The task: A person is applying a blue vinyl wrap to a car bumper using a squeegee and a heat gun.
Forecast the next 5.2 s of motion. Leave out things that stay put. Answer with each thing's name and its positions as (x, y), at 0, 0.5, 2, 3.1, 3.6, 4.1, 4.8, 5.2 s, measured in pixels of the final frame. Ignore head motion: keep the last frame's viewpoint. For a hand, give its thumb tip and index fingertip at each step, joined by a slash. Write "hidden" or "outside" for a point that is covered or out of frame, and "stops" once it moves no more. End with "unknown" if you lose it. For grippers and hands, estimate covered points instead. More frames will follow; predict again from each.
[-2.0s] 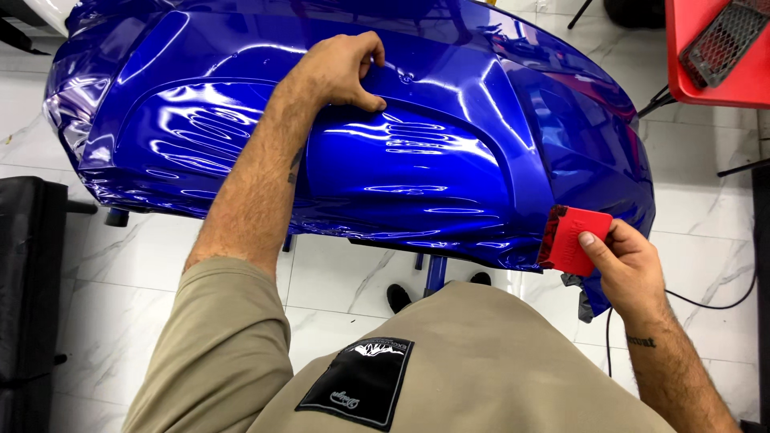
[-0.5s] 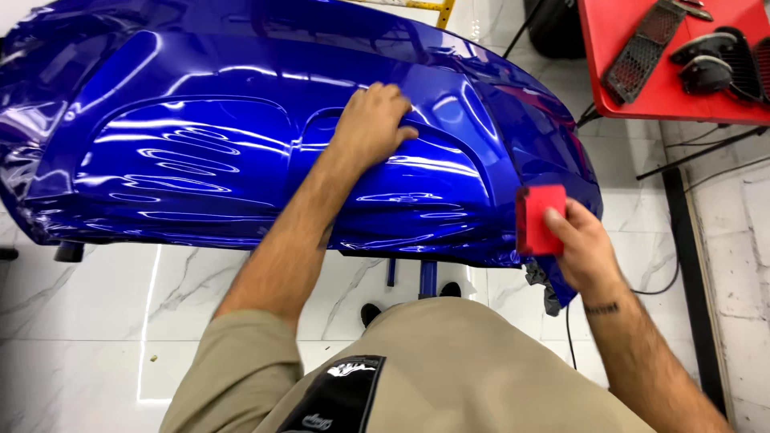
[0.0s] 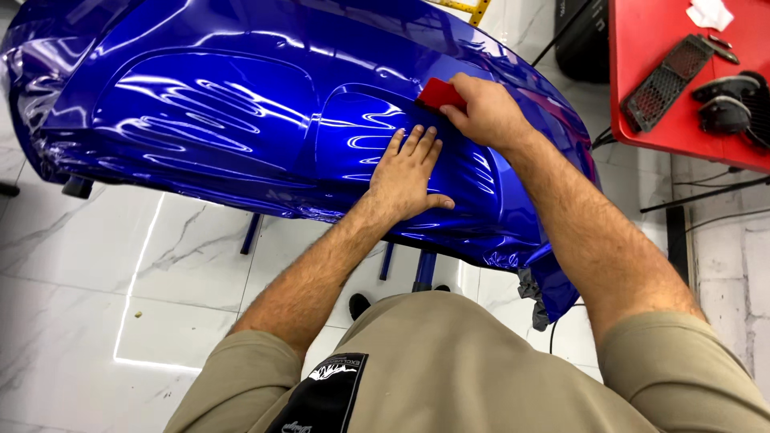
red squeegee: (442, 96) (432, 109) (435, 86) (471, 114) (504, 175) (522, 173) (504, 169) (503, 189)
left hand: (456, 207)/(439, 143) (453, 205)/(438, 142) (444, 205)/(440, 140) (445, 211)/(436, 145) (452, 209)/(436, 145) (470, 227)/(473, 178) (479, 248)/(477, 193) (478, 248)/(476, 192)
right hand: (446, 112)/(452, 91) (440, 126)/(449, 110) (438, 102)/(446, 88) (474, 128)/(488, 111) (502, 187)/(519, 179) (513, 177)/(528, 170) (498, 180)/(514, 166) (497, 202)/(514, 187)

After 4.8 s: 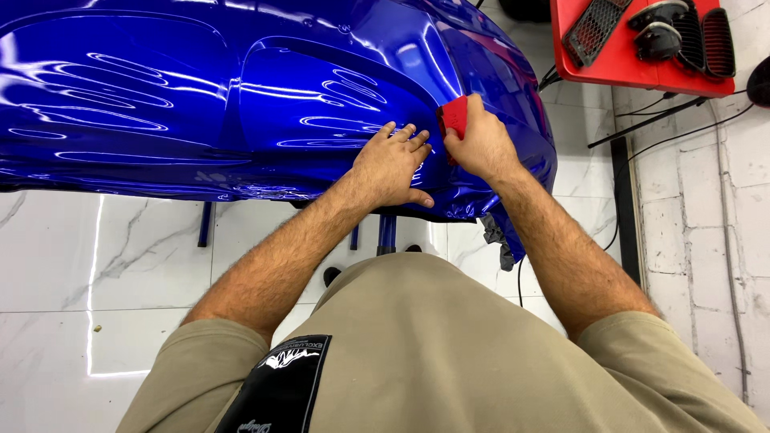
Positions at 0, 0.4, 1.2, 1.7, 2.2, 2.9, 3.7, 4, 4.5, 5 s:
red squeegee: (454, 119) (455, 140) (492, 167) (595, 206) (534, 105) (557, 89) (496, 125) (527, 151) (553, 139) (521, 148)
blue vinyl-wrapped car bumper: (247, 96) (247, 96) (247, 96) (247, 96) (247, 96) (247, 96) (317, 132) (311, 132) (313, 146) (323, 164)
left hand: (438, 205)/(429, 148) (437, 205)/(429, 148) (442, 190)/(425, 148) (458, 154)/(441, 140) (505, 243)/(492, 245) (467, 242)/(445, 228) (487, 219)/(467, 209) (487, 225)/(471, 216) (491, 217)/(462, 208) (486, 226)/(463, 216)
right hand: (449, 132)/(463, 115) (451, 155)/(466, 137) (487, 177)/(493, 158) (590, 199)/(593, 195) (535, 112)/(528, 102) (554, 97)/(551, 83) (507, 118)/(491, 115) (536, 144)/(523, 139) (553, 143)/(550, 132) (521, 151)/(525, 141)

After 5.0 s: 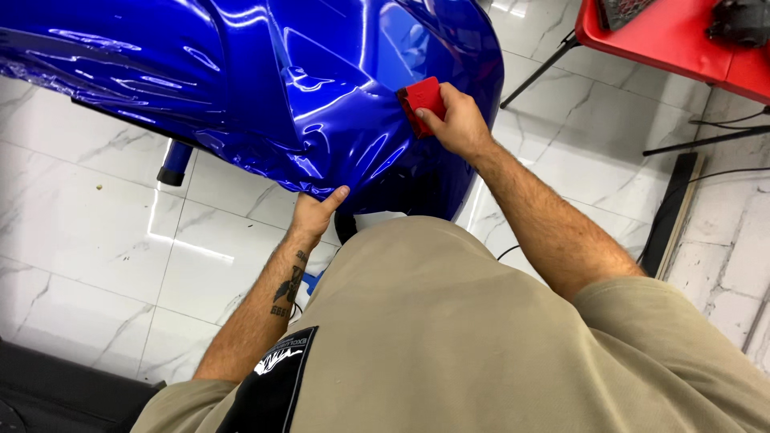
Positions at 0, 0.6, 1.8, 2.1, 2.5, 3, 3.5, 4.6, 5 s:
red squeegee: (422, 106) (412, 54) (394, 105) (347, 43) (391, 94) (386, 114) (388, 111) (363, 87) (377, 74)
blue vinyl-wrapped car bumper: (271, 84) (271, 78) (282, 92) (283, 91) (293, 91) (296, 98) (293, 96) (266, 77) (263, 67)
left hand: (349, 186)/(336, 169) (348, 190)/(340, 170) (350, 190)/(342, 178) (351, 192)/(342, 175) (348, 192)/(342, 174) (351, 188)/(347, 187) (348, 184)/(344, 187) (272, 169)/(272, 146) (261, 175)/(270, 150)
right hand: (420, 110)/(432, 99) (407, 65)/(418, 52) (396, 115)/(408, 98) (355, 57)/(369, 42) (390, 100)/(401, 88) (389, 122)/(404, 106) (385, 118)/(404, 108) (363, 89)/(379, 89) (381, 77)/(388, 70)

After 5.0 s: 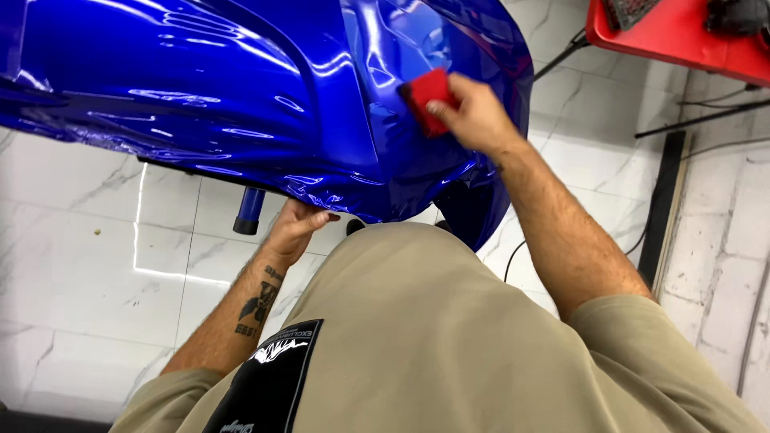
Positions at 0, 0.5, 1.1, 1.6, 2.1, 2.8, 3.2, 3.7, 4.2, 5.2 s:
red squeegee: (430, 101) (551, 171) (490, 119) (421, 91) (411, 95) (479, 107) (458, 141) (457, 154) (451, 181) (475, 136)
blue vinyl-wrapped car bumper: (277, 96) (298, 96) (326, 113) (334, 138) (328, 145) (333, 143) (328, 137) (302, 126) (302, 120) (320, 109)
left hand: (329, 214)/(331, 187) (396, 231)/(375, 208) (417, 223)/(405, 211) (427, 232)/(419, 224) (423, 240)/(424, 237) (431, 235)/(425, 233) (424, 243)/(425, 242) (419, 252)/(423, 249) (418, 252)/(426, 244) (422, 237)/(406, 217)
right hand: (435, 104)/(441, 96) (545, 163)/(555, 157) (493, 130)/(495, 119) (415, 101)/(420, 81) (411, 107)/(424, 84) (478, 120)/(476, 104) (473, 139)/(459, 130) (468, 149)/(461, 148) (456, 169)/(454, 169) (490, 131)/(477, 118)

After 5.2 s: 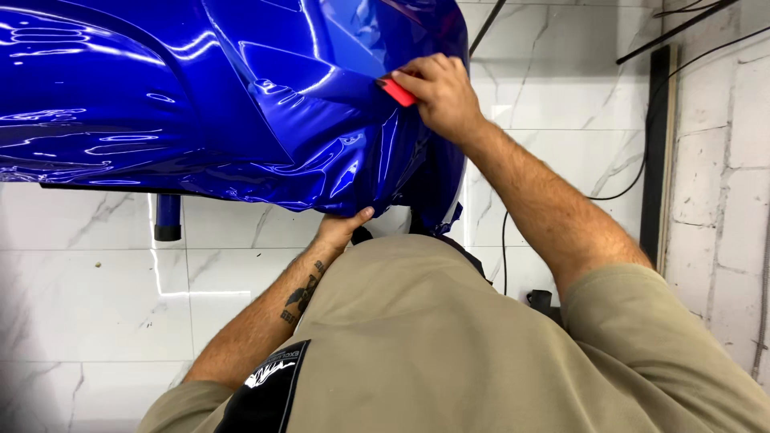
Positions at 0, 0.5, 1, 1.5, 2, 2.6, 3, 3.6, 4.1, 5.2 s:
red squeegee: (397, 90) (459, 109) (368, 63) (330, 75) (330, 77) (319, 86) (326, 94) (374, 88) (398, 93) (446, 103)
blue vinyl-wrapped car bumper: (235, 96) (237, 98) (234, 99) (255, 127) (262, 124) (254, 127) (265, 130) (272, 112) (289, 120) (320, 122)
left hand: (373, 210)/(360, 192) (374, 212)/(365, 201) (369, 200)/(362, 191) (376, 223)/(382, 223) (308, 213)/(315, 188) (297, 187)/(318, 152) (295, 188)/(325, 148) (290, 228)/(328, 178) (377, 206)/(372, 202) (205, 205)/(138, 214)
right hand: (413, 82)/(394, 70) (459, 117)/(455, 107) (369, 82)/(379, 66) (338, 95)/(335, 68) (336, 90)/(335, 63) (339, 91)/(340, 61) (339, 96)/(338, 67) (372, 70)/(374, 57) (384, 79)/(383, 70) (430, 81)/(429, 73)

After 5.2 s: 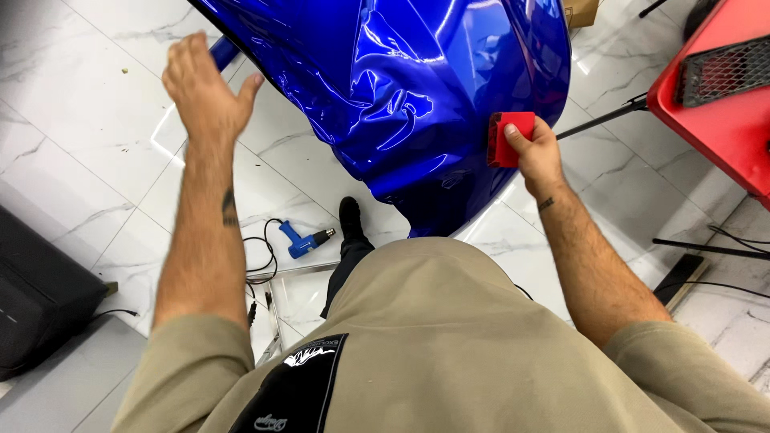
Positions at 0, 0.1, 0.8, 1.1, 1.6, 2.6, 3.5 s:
red squeegee: (510, 140) (508, 141) (446, 98) (373, 62) (372, 40) (51, 276) outside
blue vinyl-wrapped car bumper: (397, 90) (397, 90) (344, 30) outside outside outside (317, 45)
blue metal bumper stand: (223, 53) (223, 53) outside outside outside stops
left hand: (260, 70)/(202, 34) (259, 64)/(218, 37) (193, 14)/(171, 2) outside (198, 49)/(170, 12) (254, 126)/(272, 138) (177, 128)/(195, 127)
right hand: (507, 125)/(511, 119) (505, 130)/(512, 118) (448, 109)/(460, 85) (405, 85)/(418, 68) (433, 90)/(439, 89) outside (118, 324)/(122, 327)

